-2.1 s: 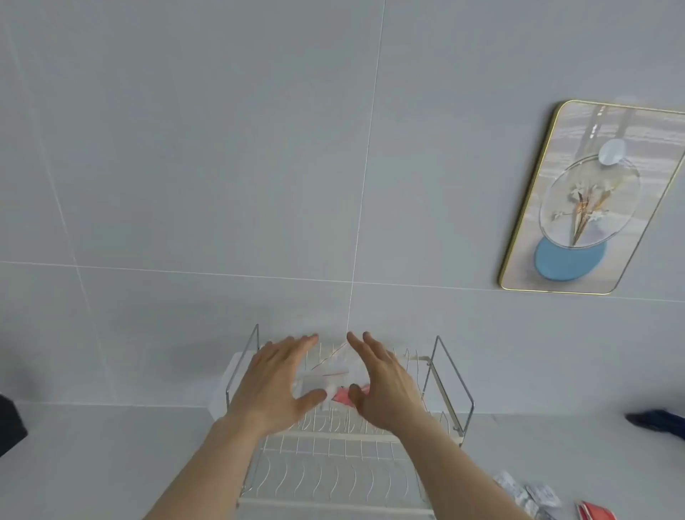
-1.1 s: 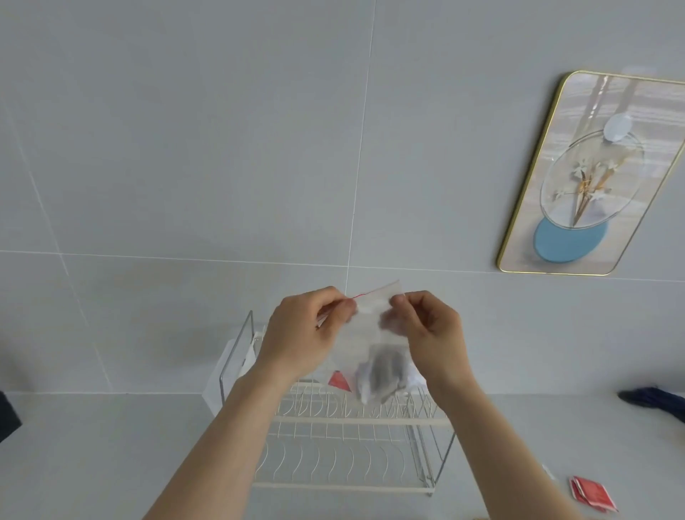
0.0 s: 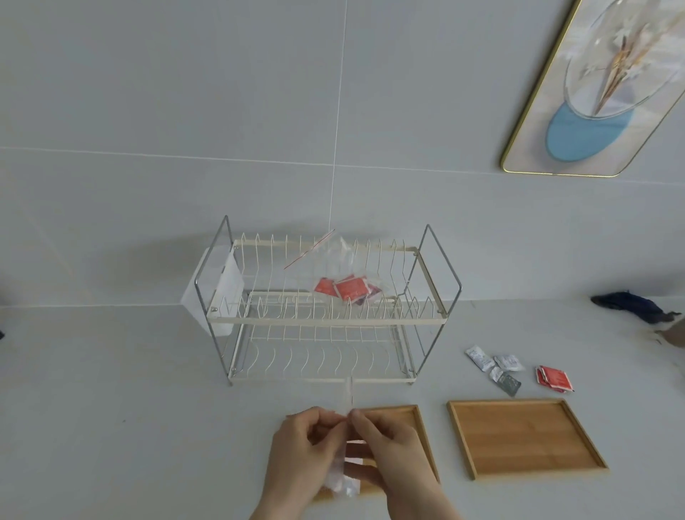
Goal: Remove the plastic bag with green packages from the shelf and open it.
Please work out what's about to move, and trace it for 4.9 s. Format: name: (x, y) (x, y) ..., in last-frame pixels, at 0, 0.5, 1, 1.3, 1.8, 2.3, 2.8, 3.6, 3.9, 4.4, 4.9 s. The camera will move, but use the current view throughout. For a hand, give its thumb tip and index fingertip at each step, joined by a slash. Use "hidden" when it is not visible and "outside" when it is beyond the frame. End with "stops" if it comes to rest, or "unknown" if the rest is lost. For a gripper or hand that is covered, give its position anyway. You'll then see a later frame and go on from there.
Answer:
clear zip bag (for green packets): (342, 463) (349, 443) (351, 447) (353, 420) (379, 422) (346, 367) (362, 385) (360, 424) (362, 422) (367, 420) (378, 413)
bunch of green packets: (342, 482) (347, 478) (350, 473) (351, 417) (377, 444) (356, 407) (387, 418) (360, 431) (358, 431) (351, 442) (355, 438)
left hand: (351, 423)/(352, 431) (362, 442)/(355, 436) (340, 423)/(344, 422) (317, 413)/(319, 406) (361, 474)/(361, 372) (376, 430)/(362, 401) (350, 403)/(322, 366) (335, 419)/(339, 399) (338, 413)/(341, 409) (346, 407)/(347, 408) (349, 418)/(356, 408)
right hand: (350, 418)/(340, 429) (356, 432)/(343, 439) (369, 430)/(366, 436) (397, 412)/(394, 418) (404, 363)/(404, 373) (416, 400)/(392, 392) (382, 427)/(380, 406) (384, 411)/(382, 411) (392, 405)/(387, 405) (398, 397)/(388, 396) (407, 386)/(399, 386)

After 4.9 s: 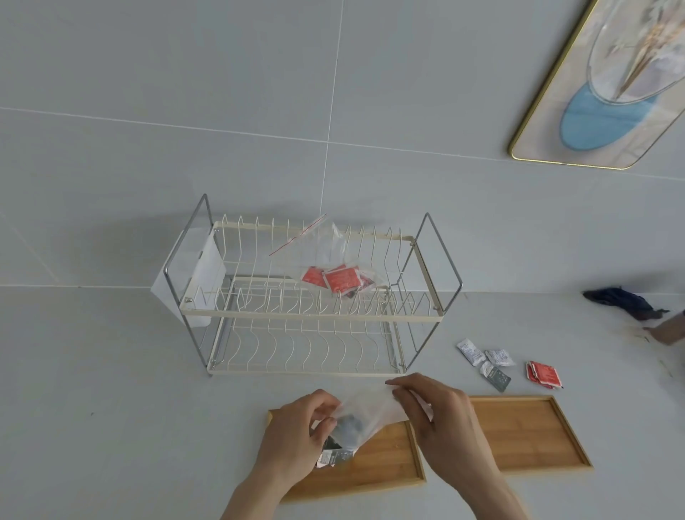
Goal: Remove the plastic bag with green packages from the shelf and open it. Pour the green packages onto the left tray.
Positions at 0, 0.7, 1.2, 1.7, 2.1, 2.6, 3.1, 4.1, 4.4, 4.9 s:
clear zip bag (for green packets): (366, 414) (409, 391) (347, 408) (287, 418) (214, 452) (149, 460) stops
clear zip bag (for red packets): (323, 255) (323, 255) (323, 255) (323, 255) (323, 255) (323, 255) (323, 255) (323, 255) (324, 261) (328, 217)
bunch of red packets: (337, 280) (337, 280) (337, 280) (337, 280) (337, 280) (337, 280) (337, 280) (337, 280) (332, 282) (332, 248)
left hand: (335, 419)/(342, 409) (359, 433)/(338, 388) (310, 415)/(305, 401) (226, 425)/(225, 427) (136, 478)/(128, 485) outside/(78, 493) (131, 501)/(119, 473) (304, 241)/(290, 225) (292, 243)/(283, 233) (288, 191)/(294, 197)
right hand: (399, 390)/(390, 390) (452, 368)/(438, 372) (405, 385)/(395, 389) (338, 419)/(341, 407) (267, 430)/(273, 418) (175, 453)/(197, 406) (217, 459)/(229, 428) (344, 240)/(358, 229) (344, 258)/(356, 242) (355, 205)/(351, 211)

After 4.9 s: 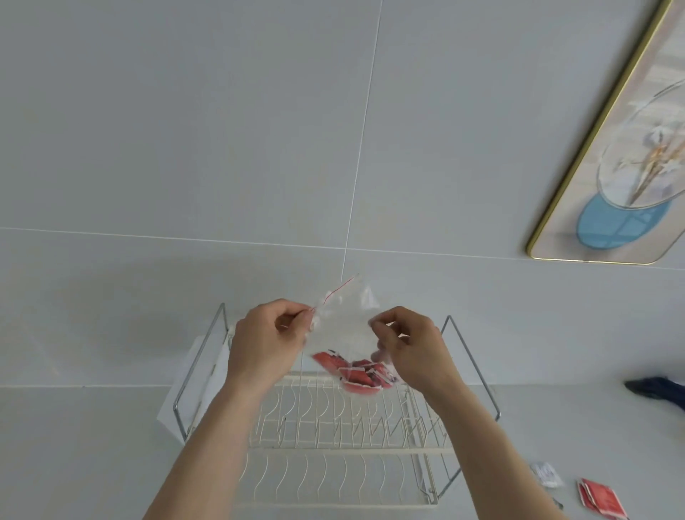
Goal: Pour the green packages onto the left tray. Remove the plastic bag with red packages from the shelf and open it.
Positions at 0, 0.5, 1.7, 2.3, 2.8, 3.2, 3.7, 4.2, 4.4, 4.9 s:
clear zip bag (for red packets): (349, 337) (358, 420) outside outside outside outside (485, 516) outside outside outside
bunch of red packets: (354, 373) (345, 475) hidden outside outside outside outside outside outside outside
left hand: (308, 312)/(314, 318) (368, 411)/(370, 425) outside outside outside outside outside outside/(523, 489) outside/(556, 479) outside
right hand: (377, 324)/(373, 330) (389, 425)/(369, 435) outside outside outside outside outside outside outside outside/(656, 516)

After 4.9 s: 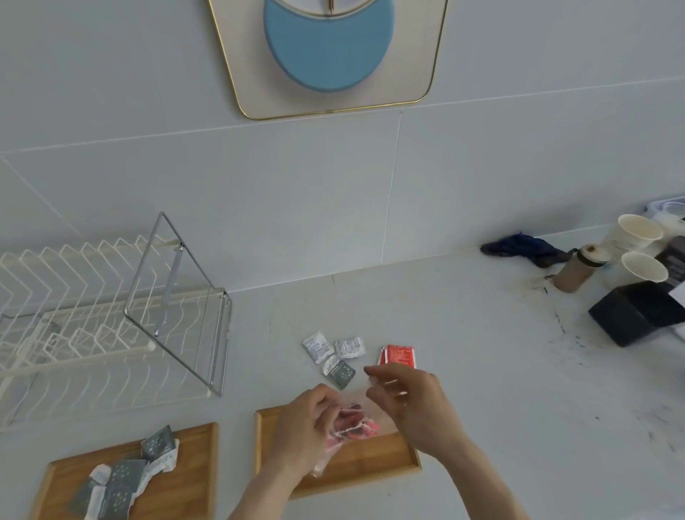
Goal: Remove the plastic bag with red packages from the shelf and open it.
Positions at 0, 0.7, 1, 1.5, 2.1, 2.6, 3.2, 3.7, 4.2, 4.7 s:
clear zip bag (for red packets): (351, 422) (362, 421) (364, 422) (362, 408) (374, 384) (320, 378) (160, 444) outside outside outside
bunch of red packets: (351, 425) (357, 431) (359, 432) (362, 431) stops
left hand: (338, 407)/(342, 405) (340, 412)/(342, 417) (341, 412)/(341, 419) (340, 415)/(340, 405) (346, 389)/(338, 380) (287, 398)/(279, 387) (99, 472)/(92, 471) outside outside outside
right hand: (369, 394)/(366, 372) (386, 392)/(389, 395) (394, 405)/(395, 405) (391, 381)/(388, 375) (410, 353)/(408, 351) (375, 367)/(371, 371) (232, 438)/(230, 440) outside outside outside

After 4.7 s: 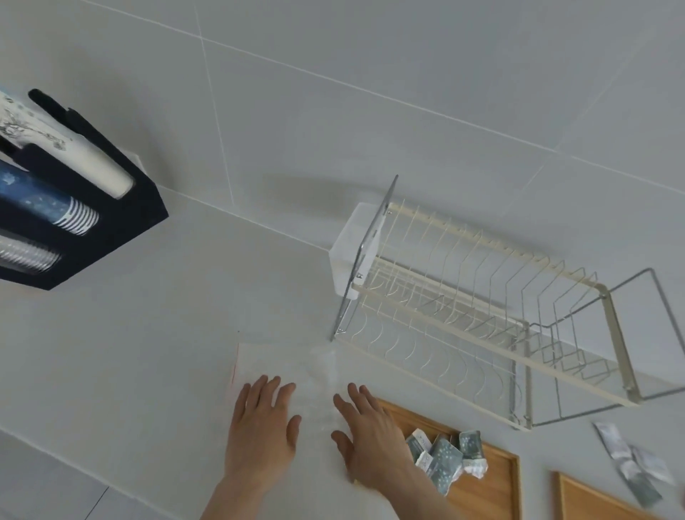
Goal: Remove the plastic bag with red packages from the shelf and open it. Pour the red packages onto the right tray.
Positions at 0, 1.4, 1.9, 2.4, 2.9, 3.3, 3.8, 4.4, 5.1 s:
green and white packet: (612, 440) (627, 451) (600, 443) (553, 468) (441, 449) hidden hidden hidden hidden
few green and white packets: (644, 475) (638, 473) (623, 467) (595, 483) (476, 475) (469, 479) stops
left hand: (293, 432)/(288, 402) (627, 442)/(655, 436) (629, 445)/(626, 441) (564, 467)/(577, 456) (462, 451)/(470, 445) (474, 484)/(476, 464) outside/(628, 517) outside outside
right hand: (336, 428)/(335, 390) (651, 489)/(664, 480) (654, 484)/(650, 469) (611, 480)/(623, 472) (494, 476)/(501, 466) (510, 519)/(510, 487) outside outside outside

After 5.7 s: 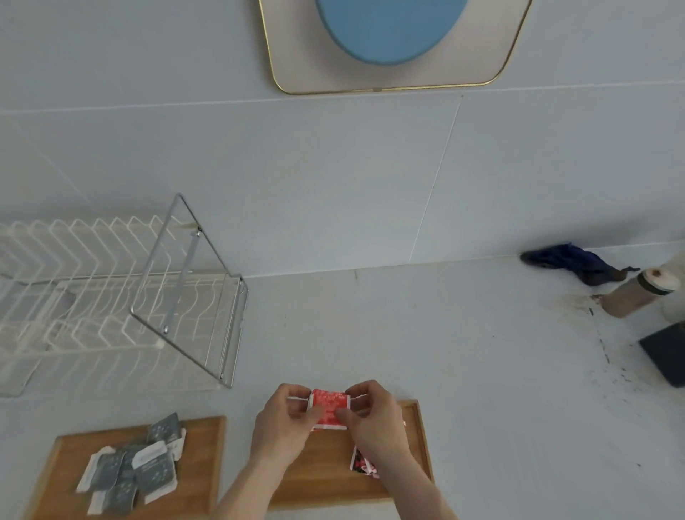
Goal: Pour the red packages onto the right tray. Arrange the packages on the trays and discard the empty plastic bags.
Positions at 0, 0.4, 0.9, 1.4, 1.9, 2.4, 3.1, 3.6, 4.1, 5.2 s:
small stack of red packets: (330, 409) (321, 448) (318, 447) (333, 438) stops
left hand: (327, 409)/(314, 397) (307, 451)/(297, 436) (307, 451)/(292, 423) (233, 448)/(216, 401) outside outside outside outside outside outside
right hand: (337, 411)/(347, 398) (332, 451)/(335, 434) (321, 448)/(324, 413) (284, 461)/(297, 407) (64, 485)/(95, 424) outside outside outside (7, 462)/(16, 447) outside

